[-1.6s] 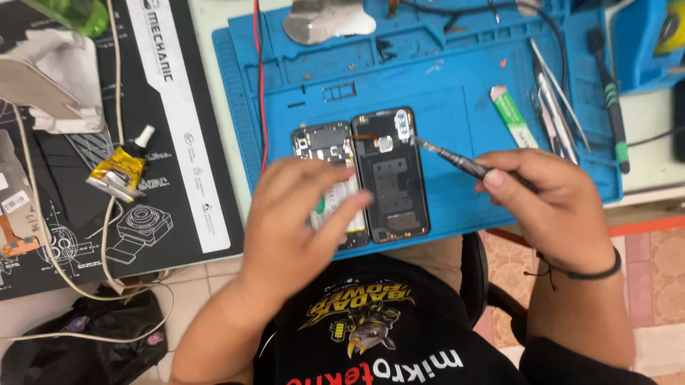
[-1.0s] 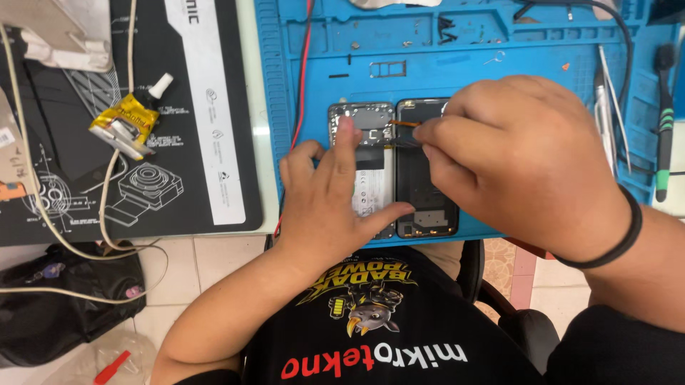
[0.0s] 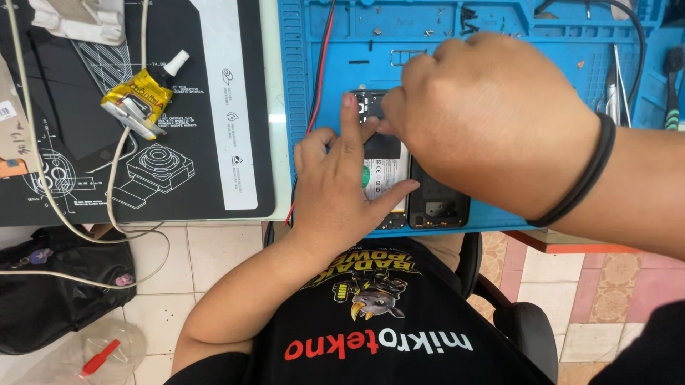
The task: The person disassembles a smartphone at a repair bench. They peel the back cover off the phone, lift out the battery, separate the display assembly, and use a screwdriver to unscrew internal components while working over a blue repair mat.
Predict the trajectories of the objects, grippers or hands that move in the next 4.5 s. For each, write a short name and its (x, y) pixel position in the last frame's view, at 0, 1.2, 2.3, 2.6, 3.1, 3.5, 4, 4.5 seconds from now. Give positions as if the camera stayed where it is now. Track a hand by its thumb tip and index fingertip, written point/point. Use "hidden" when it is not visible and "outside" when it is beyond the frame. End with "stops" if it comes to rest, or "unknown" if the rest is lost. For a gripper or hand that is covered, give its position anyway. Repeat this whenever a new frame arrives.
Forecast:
grey precision screwdriver: hidden hidden (475, 187) (472, 191) (475, 187) (469, 190) (468, 194) (446, 197)
left hand: (412, 185)/(341, 99) (408, 181)/(334, 99) (424, 197)/(422, 182) (416, 204)/(416, 190) (401, 193)/(402, 184) (391, 192)/(394, 184) (392, 199)/(393, 191) (384, 202)/(393, 186)
right hand: (406, 140)/(422, 111) (420, 144)/(407, 110) (493, 177)/(499, 186) (487, 181)/(492, 187) (494, 176)/(497, 187) (484, 183)/(487, 189) (470, 197)/(482, 183) (476, 194)/(461, 197)

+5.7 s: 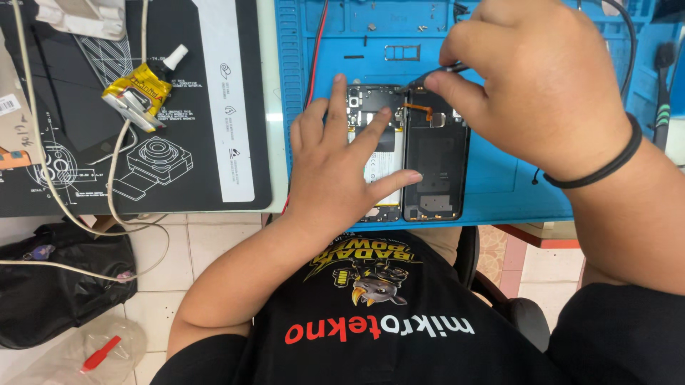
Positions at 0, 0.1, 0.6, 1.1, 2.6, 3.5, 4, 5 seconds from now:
grey precision screwdriver: (430, 77) (429, 78) (425, 72) (422, 66) (479, 94) (473, 162) (464, 177) (463, 179)
left hand: (415, 177)/(384, 112) (415, 177)/(383, 114) (414, 172)/(385, 111) (421, 175)/(388, 110) (383, 149)/(370, 109) (405, 170)/(399, 157) (388, 173)/(392, 160) (384, 206)/(370, 162)
right hand: (438, 82)/(462, 69) (434, 84)/(458, 69) (406, 73)/(428, 49) (427, 77)/(449, 43) (455, 117)/(474, 84) (468, 172)/(487, 155) (466, 187)/(481, 170) (473, 188)/(478, 172)

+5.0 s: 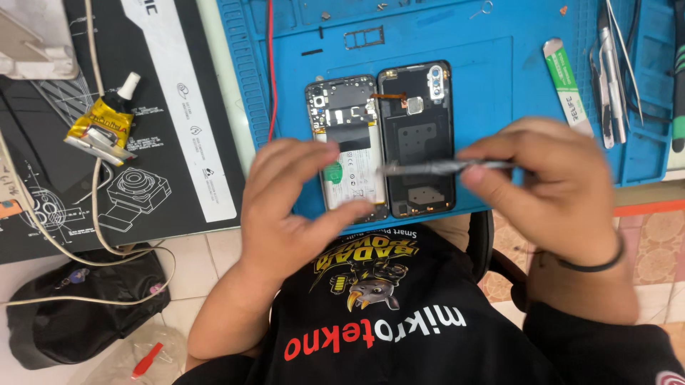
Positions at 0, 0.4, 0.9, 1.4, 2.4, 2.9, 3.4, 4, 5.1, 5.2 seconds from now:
grey precision screwdriver: (447, 167) (411, 105) (400, 112) (377, 110) (377, 115) (463, 160) (453, 185) (445, 188) (362, 68) (358, 66)
left hand: (366, 207)/(342, 164) (393, 182)/(350, 121) (392, 182)/(351, 121) (385, 194)/(348, 139) (376, 183)/(344, 149) (380, 190)/(372, 174) (385, 213)/(381, 191) (368, 213)/(368, 199) (390, 191)/(359, 134) (390, 191)/(358, 135)
right hand: (459, 175)/(463, 157) (435, 109)/(439, 101) (421, 104)/(423, 99) (394, 120)/(422, 100) (399, 123)/(425, 92) (473, 158)/(485, 147) (467, 181)/(475, 176) (457, 183)/(458, 185) (379, 68)/(386, 53) (375, 65)/(389, 50)

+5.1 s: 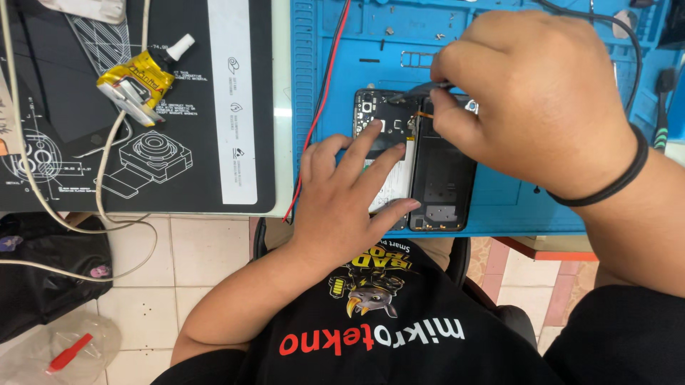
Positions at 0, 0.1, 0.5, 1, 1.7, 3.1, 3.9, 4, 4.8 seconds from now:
grey precision screwdriver: (428, 89) (425, 86) (401, 84) hidden hidden (482, 197) (497, 208) (492, 209) (478, 203)
left hand: (414, 205)/(399, 147) (415, 205)/(398, 148) (415, 208)/(401, 148) (413, 210)/(399, 150) (414, 210)/(396, 156) (424, 205)/(428, 191) (411, 214)/(418, 195) (411, 213)/(414, 195) (407, 205)/(407, 191)
right hand: (442, 93)/(457, 81) (440, 89)/(460, 79) (418, 85)/(424, 58) (402, 74)/(420, 53) (402, 92)/(415, 58) (487, 212)/(506, 195) (499, 221)/(529, 202) (498, 222)/(526, 204) (488, 215)/(510, 199)

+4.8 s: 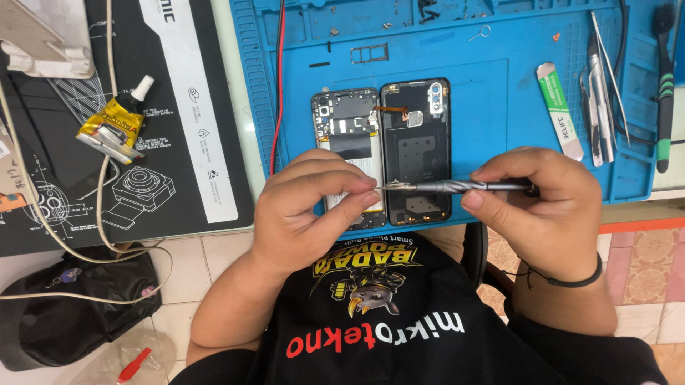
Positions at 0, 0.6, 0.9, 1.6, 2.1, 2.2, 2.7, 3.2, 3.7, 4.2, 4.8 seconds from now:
grey precision screwdriver: (455, 186) (456, 190) (457, 189) (345, 72) (304, 83) (306, 75) (315, 71) (324, 67) (334, 63) (443, 155) (449, 185)
left hand: (372, 199)/(366, 186) (374, 207)/(368, 196) (373, 212)/(368, 201) (381, 208)/(366, 166) (382, 209)/(365, 170) (382, 210)/(365, 171) (381, 212)/(364, 174) (383, 216)/(363, 175) (354, 197)/(333, 168) (365, 188)/(364, 167) (371, 208)/(364, 199)
right hand: (467, 197)/(487, 178) (463, 199)/(483, 178) (462, 201)/(482, 178) (360, 73)/(364, 59) (319, 79)/(317, 47) (312, 78)/(313, 39) (320, 73)/(325, 39) (350, 55)/(336, 38) (347, 74)/(360, 48) (449, 168)/(464, 140) (456, 199)/(468, 170)

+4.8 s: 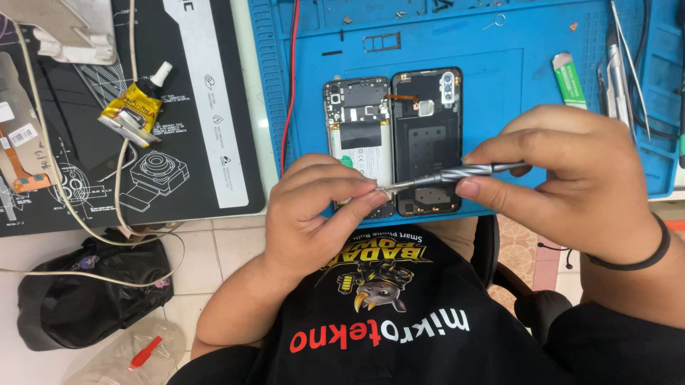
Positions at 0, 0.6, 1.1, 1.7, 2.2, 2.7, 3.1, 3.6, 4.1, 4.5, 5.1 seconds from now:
grey precision screwdriver: (458, 173) (423, 96) (342, 115) (349, 109) (399, 102) (404, 115) (395, 116) (397, 110) (399, 114) stops
left hand: (379, 196)/(371, 186) (395, 201)/(379, 156) (398, 206)/(385, 164) (396, 207)/(384, 168) (395, 203)/(381, 170) stops
right hand: (465, 188)/(478, 159) (448, 100)/(447, 83) (356, 106)/(365, 98) (364, 106)/(356, 95) (414, 103)/(413, 89) (416, 116)/(416, 103) (408, 116)/(405, 104) (408, 110)/(401, 98) (414, 113)/(407, 99) (407, 119)/(403, 107) (411, 119)/(407, 109)

